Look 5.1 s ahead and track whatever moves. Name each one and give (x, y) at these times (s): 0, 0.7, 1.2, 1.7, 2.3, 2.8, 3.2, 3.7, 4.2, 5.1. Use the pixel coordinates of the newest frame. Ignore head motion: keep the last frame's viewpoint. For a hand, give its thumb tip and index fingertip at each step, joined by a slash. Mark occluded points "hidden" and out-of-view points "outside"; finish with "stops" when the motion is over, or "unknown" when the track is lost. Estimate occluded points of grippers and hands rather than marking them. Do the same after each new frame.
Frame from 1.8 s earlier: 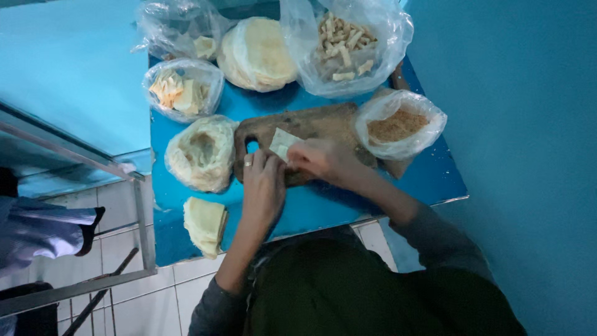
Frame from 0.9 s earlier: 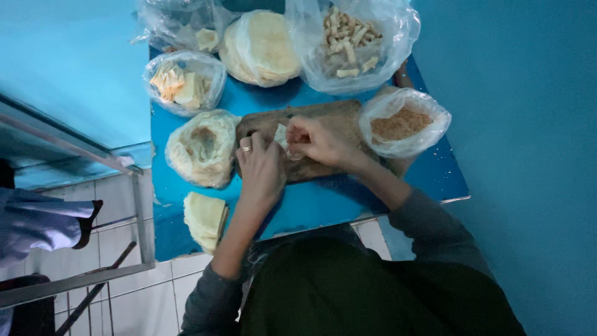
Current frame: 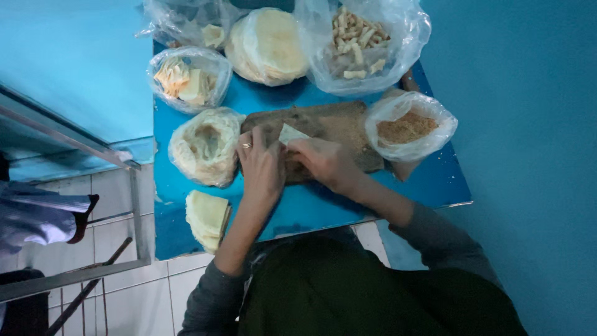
small pastry wrapper roll: (286, 150) (289, 154) (293, 153) (299, 150) (317, 121) (350, 47) hidden hidden hidden hidden
left hand: (284, 151)/(282, 144) (275, 150)/(272, 122) (273, 173)/(279, 150) (290, 172)/(292, 156) (298, 163)/(292, 155) (275, 154)/(273, 139) (272, 148)/(261, 147) (276, 146)/(268, 145) (282, 149)/(274, 134) (286, 141)/(283, 124)
right hand: (295, 159)/(293, 147) (292, 146)/(292, 141) (296, 128)/(289, 115) (297, 143)/(297, 131) (324, 110)/(318, 103) (349, 57)/(360, 32) (398, 58)/(401, 45) (386, 135)/(386, 128) (376, 122)/(383, 115) (316, 141)/(316, 124)

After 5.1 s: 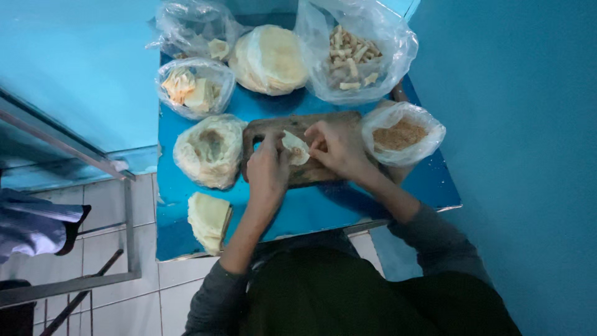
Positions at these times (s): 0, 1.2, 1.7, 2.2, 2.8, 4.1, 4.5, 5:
left hand: (284, 151)/(281, 135) (286, 165)/(284, 160) (285, 156)/(281, 153) (283, 164)/(284, 153) (286, 164)/(284, 153) (282, 160)/(284, 150) (280, 144)/(281, 124) (197, 202)/(175, 179)
right hand: (312, 152)/(312, 135) (297, 152)/(295, 144) (296, 157)/(293, 147) (299, 168)/(299, 161) (297, 167)/(296, 161) (297, 154)/(296, 146) (299, 150)/(297, 144) (290, 128)/(289, 112)

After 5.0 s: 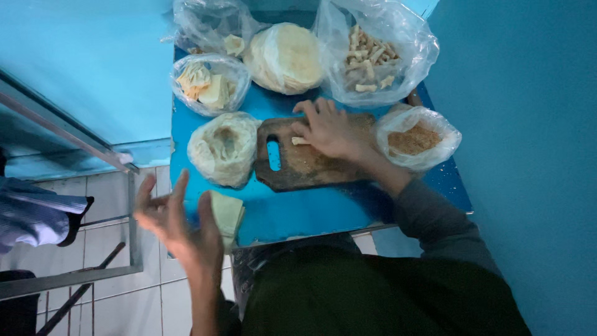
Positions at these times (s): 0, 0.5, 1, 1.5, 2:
small bunch of pale yellow wrappers: hidden hidden (222, 211) (224, 210) (351, 137)
left hand: (207, 198)/(186, 174) (204, 221)/(191, 204) (229, 225)/(203, 209) (220, 222)/(213, 212) (228, 222)/(208, 202)
right hand: (299, 126)/(299, 110) (310, 142)/(305, 126) (311, 137)/(307, 121) (238, 219)/(227, 185) (360, 136)/(360, 117)

